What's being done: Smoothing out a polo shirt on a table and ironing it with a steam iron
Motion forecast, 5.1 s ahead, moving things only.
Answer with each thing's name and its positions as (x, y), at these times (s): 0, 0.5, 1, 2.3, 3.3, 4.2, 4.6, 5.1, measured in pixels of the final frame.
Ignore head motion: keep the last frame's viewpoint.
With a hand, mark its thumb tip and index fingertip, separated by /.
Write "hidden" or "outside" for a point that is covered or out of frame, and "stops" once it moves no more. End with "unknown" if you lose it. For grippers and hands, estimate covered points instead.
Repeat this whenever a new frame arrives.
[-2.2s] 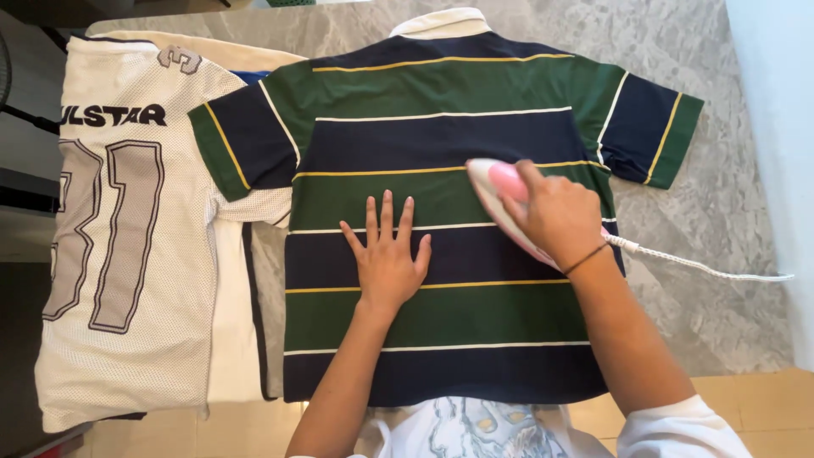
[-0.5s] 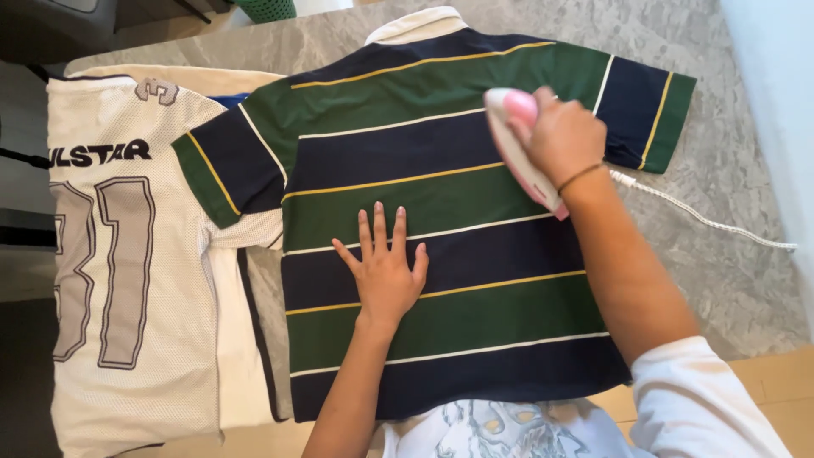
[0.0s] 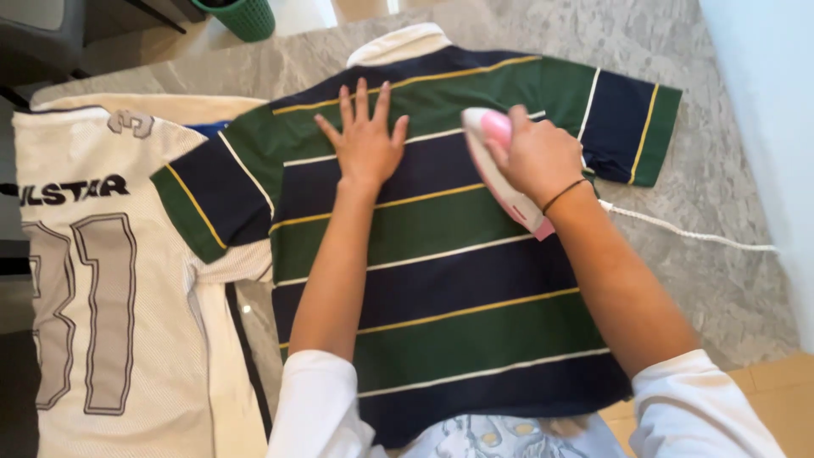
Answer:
pink and white steam iron: (509, 169) (501, 154) (499, 143) (413, 160) (382, 126) (377, 123) (362, 137) (381, 173)
left hand: (406, 118)/(387, 84) (402, 117)/(384, 81) (402, 116)/(384, 79) (315, 173)/(294, 144) (309, 177)/(273, 144) (308, 180)/(270, 145) (291, 180)/(271, 144) (288, 176)/(272, 145)
right hand: (489, 141)/(519, 128) (479, 125)/(507, 112) (474, 116)/(500, 97) (397, 164)/(389, 132) (349, 120)/(360, 93) (342, 108)/(360, 82) (333, 138)/(333, 106) (351, 184)/(341, 157)

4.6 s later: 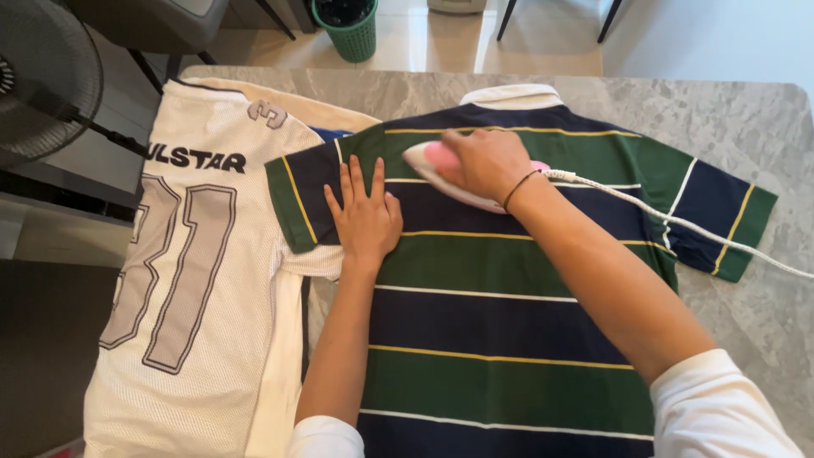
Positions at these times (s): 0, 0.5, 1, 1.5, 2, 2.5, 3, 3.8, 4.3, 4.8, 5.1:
pink and white steam iron: (468, 176) (479, 214) (468, 274) (457, 277) (445, 276) (436, 348) (437, 385) (499, 425) (547, 388) (547, 378) (564, 378)
left hand: (389, 198)/(381, 161) (387, 193)/(382, 162) (387, 189)/(381, 165) (353, 334)/(363, 307) (352, 384)/(357, 349) (341, 391)/(352, 351) (338, 388)/(352, 349) (358, 388)/(354, 348) (416, 366)/(410, 330) (442, 368)/(425, 328) (442, 367)/(425, 327)
right hand: (442, 170)/(448, 141) (450, 216)/(444, 189) (440, 289)/(437, 256) (430, 289)/(420, 254) (416, 278)/(416, 248) (411, 370)/(408, 325) (409, 416)/(408, 376) outside/(479, 419) (530, 377)/(552, 341) (545, 373)/(542, 324) (556, 367)/(562, 322)

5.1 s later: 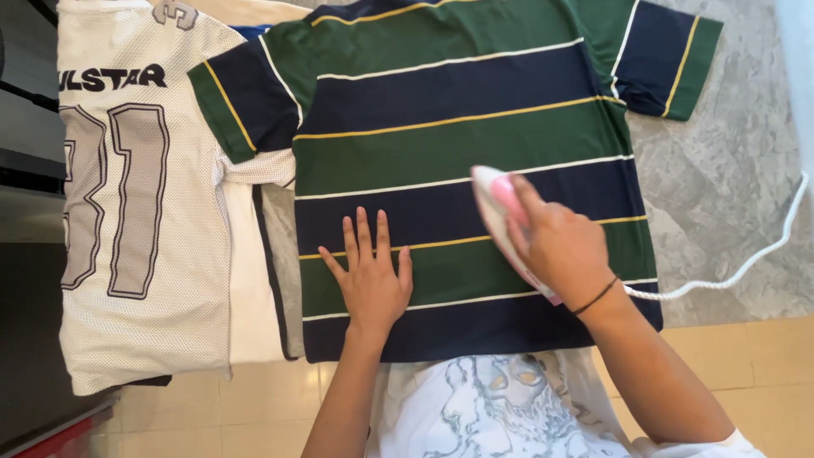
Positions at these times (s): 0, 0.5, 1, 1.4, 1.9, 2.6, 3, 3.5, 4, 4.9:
pink and white steam iron: (520, 232) (577, 213) (547, 250) (559, 270) (583, 287) (615, 293) (599, 258) (603, 254) (589, 212) (589, 200)
left hand: (405, 250)/(383, 213) (401, 251)/(380, 213) (435, 265)/(433, 228) (440, 273)/(443, 232) (468, 272)/(477, 243) (472, 276)/(479, 243) (470, 275)/(476, 242) (470, 274)/(477, 241) (470, 257)/(471, 240) (510, 254)/(516, 213)
right hand: (510, 222)/(513, 179) (573, 198)/(584, 158) (520, 266)/(514, 230) (546, 308)/(521, 278) (533, 303)/(569, 297) (567, 321)/(600, 308) (553, 245)/(588, 250) (555, 235)/(592, 243) (545, 184)/(583, 196) (545, 168)/(581, 180)

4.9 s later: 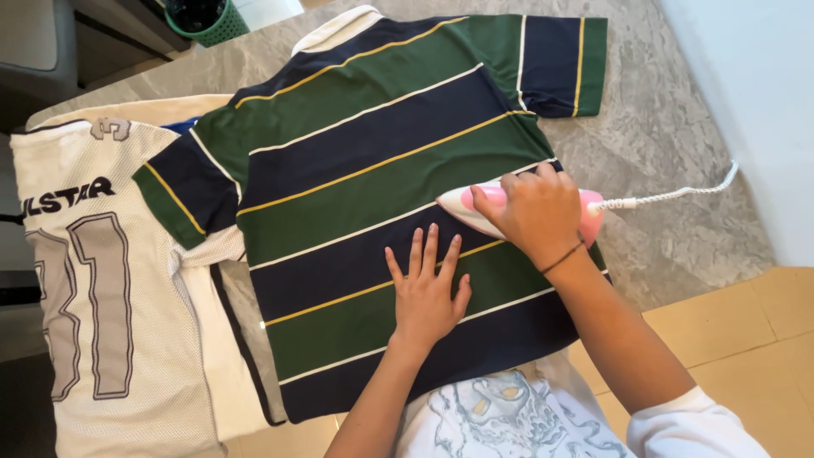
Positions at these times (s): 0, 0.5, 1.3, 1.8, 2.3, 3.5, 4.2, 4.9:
pink and white steam iron: (521, 211) (521, 188) (516, 188) (521, 190) (522, 211) (519, 185) (518, 168) (506, 169)
left hand: (465, 277)/(460, 237) (464, 276)/(459, 237) (465, 276)/(459, 237) (466, 276)/(460, 237) (466, 276)/(459, 236) (465, 276)/(459, 235) (466, 280)/(468, 242) (379, 223)/(354, 189)
right hand: (473, 191)/(511, 194) (473, 164)/(513, 168) (468, 164)/(506, 167) (473, 166)/(514, 170) (475, 190)/(514, 192) (474, 156)/(516, 164) (473, 133)/(517, 146) (476, 160)/(519, 146)

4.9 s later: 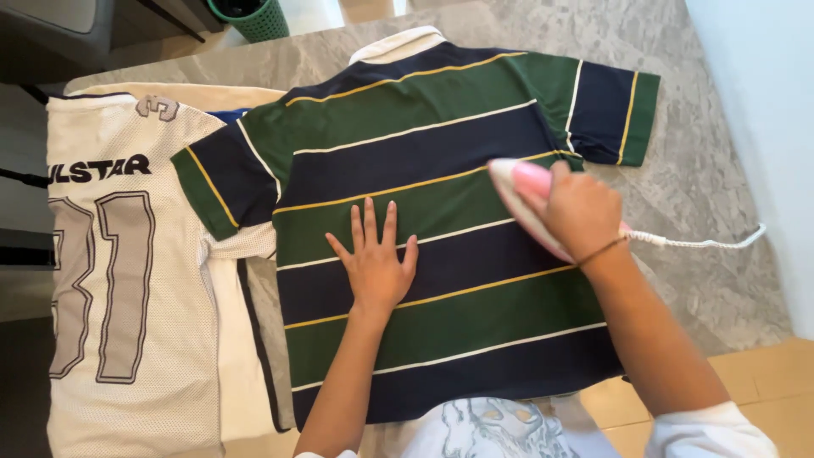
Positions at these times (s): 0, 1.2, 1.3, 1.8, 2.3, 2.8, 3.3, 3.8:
pink and white steam iron: (547, 207) (475, 129) (473, 131) (500, 118) (461, 108) (478, 100) (481, 104) (549, 73)
left hand: (412, 240)/(393, 205) (390, 126)/(377, 87) (391, 123)/(379, 86) (401, 118)/(371, 81) (402, 120)/(367, 81) stops
right hand: (519, 194)/(562, 187) (440, 115)/(480, 106) (434, 120)/(478, 110) (472, 93)/(514, 87) (428, 89)/(464, 80) (445, 77)/(484, 68) (445, 91)/(484, 79) (509, 68)/(545, 53)

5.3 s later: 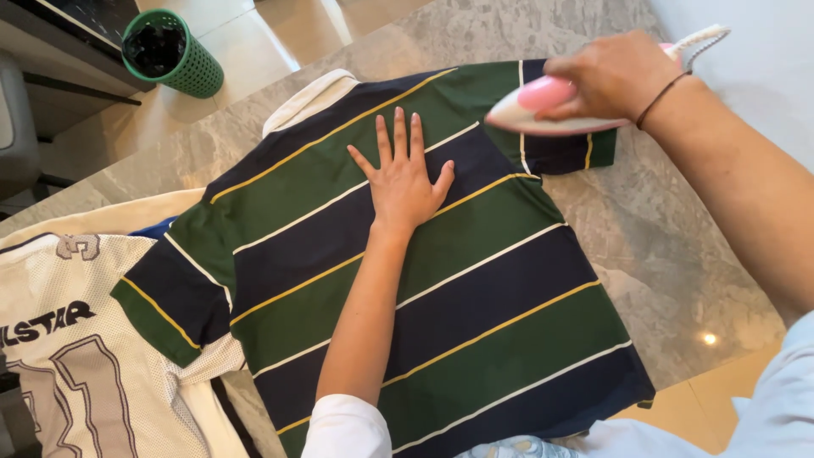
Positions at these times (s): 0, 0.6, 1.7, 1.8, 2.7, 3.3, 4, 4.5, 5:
pink and white steam iron: (572, 99) (490, 125) (570, 70) (552, 89) (550, 108) (524, 113) (573, 74) (467, 148) (300, 244)
left hand: (451, 162)/(413, 115) (414, 164)/(393, 120) (439, 131)/(417, 95) (446, 127)/(438, 88) (436, 120)/(432, 83) (435, 120)/(430, 82) (437, 120)/(426, 80) (329, 177)/(334, 162) (168, 311)/(130, 333)
right hand: (543, 120)/(569, 83) (448, 133)/(479, 100) (519, 74)/(568, 51) (518, 105)/(545, 64) (513, 118)/(547, 86) (486, 121)/(524, 90) (529, 69)/(574, 42) (445, 174)/(465, 126) (281, 267)/(286, 224)

